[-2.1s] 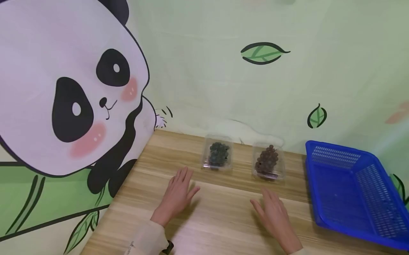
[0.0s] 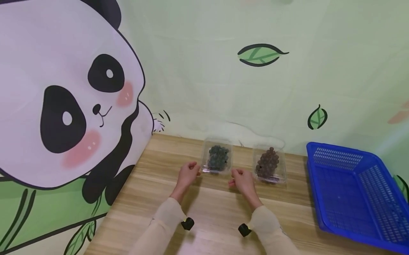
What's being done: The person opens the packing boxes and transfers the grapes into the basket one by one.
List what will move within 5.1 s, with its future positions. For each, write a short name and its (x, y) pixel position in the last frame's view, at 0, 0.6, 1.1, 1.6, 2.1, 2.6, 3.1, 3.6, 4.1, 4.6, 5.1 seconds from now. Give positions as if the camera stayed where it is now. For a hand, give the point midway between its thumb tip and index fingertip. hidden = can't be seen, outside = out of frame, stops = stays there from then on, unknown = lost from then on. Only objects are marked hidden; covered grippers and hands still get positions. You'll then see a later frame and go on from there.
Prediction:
clear plastic box of dark green grapes: (217, 157) (217, 157) (217, 157) (218, 158) (218, 161) (218, 164) (218, 168) (218, 173) (218, 177) (218, 181) (217, 187)
left hand: (197, 161) (199, 164) (200, 165) (201, 167) (201, 171) (201, 174) (201, 179) (200, 182) (200, 187) (199, 192) (198, 198)
right hand: (228, 167) (226, 165) (224, 167) (225, 169) (225, 172) (225, 175) (226, 180) (226, 185) (226, 190) (225, 194) (225, 199)

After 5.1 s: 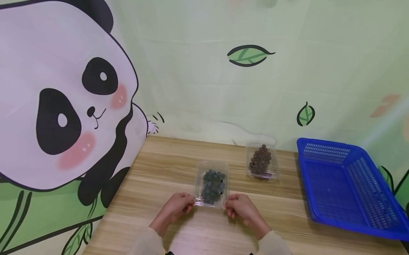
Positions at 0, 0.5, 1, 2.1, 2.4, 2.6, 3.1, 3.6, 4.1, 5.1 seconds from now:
clear plastic box of dark green grapes: (212, 185) (212, 190) (212, 195) (211, 202) (211, 202) (211, 201) (212, 201) (212, 202) stops
left hand: (193, 196) (193, 202) (193, 208) (191, 215) (191, 216) (191, 215) (191, 214) (191, 213) (190, 213) (187, 208)
right hand: (220, 196) (221, 202) (222, 207) (222, 213) (222, 213) (222, 213) (222, 213) (222, 212) (226, 204) (230, 185)

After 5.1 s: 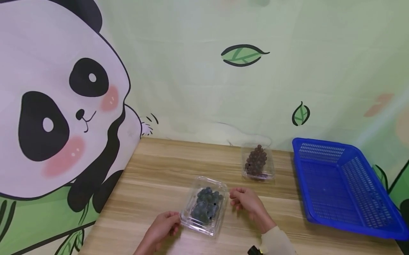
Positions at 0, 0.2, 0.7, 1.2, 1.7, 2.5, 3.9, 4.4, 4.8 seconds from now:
left hand: (182, 211) (180, 210) (178, 207) (177, 204) (176, 201) (175, 197) (178, 189) (180, 186) (181, 183)
right hand: (226, 187) (226, 185) (224, 184) (222, 186) (223, 189) (224, 194) (224, 204) (223, 206) (223, 208)

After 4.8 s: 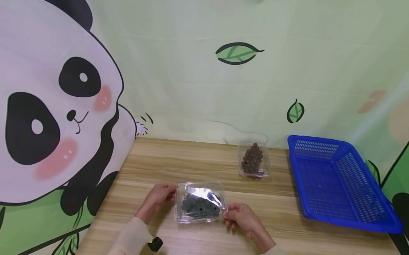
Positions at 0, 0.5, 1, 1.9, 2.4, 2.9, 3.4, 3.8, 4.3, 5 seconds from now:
left hand: (178, 183) (180, 181) (181, 180) (178, 181) (175, 189) (176, 195) (175, 200) (178, 205) stops

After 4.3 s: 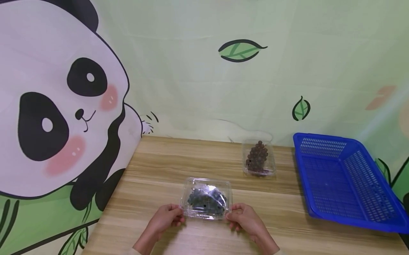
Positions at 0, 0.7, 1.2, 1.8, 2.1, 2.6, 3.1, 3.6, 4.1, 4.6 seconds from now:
right hand: (224, 206) (224, 202) (211, 200) (196, 198) (187, 199) (182, 202) stops

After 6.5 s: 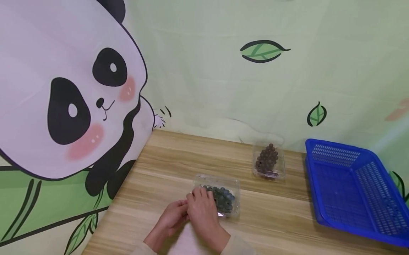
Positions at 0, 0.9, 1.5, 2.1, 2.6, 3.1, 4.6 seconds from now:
right hand: (189, 196) (194, 188) (205, 190) (208, 192) (211, 192) (219, 195) (220, 198)

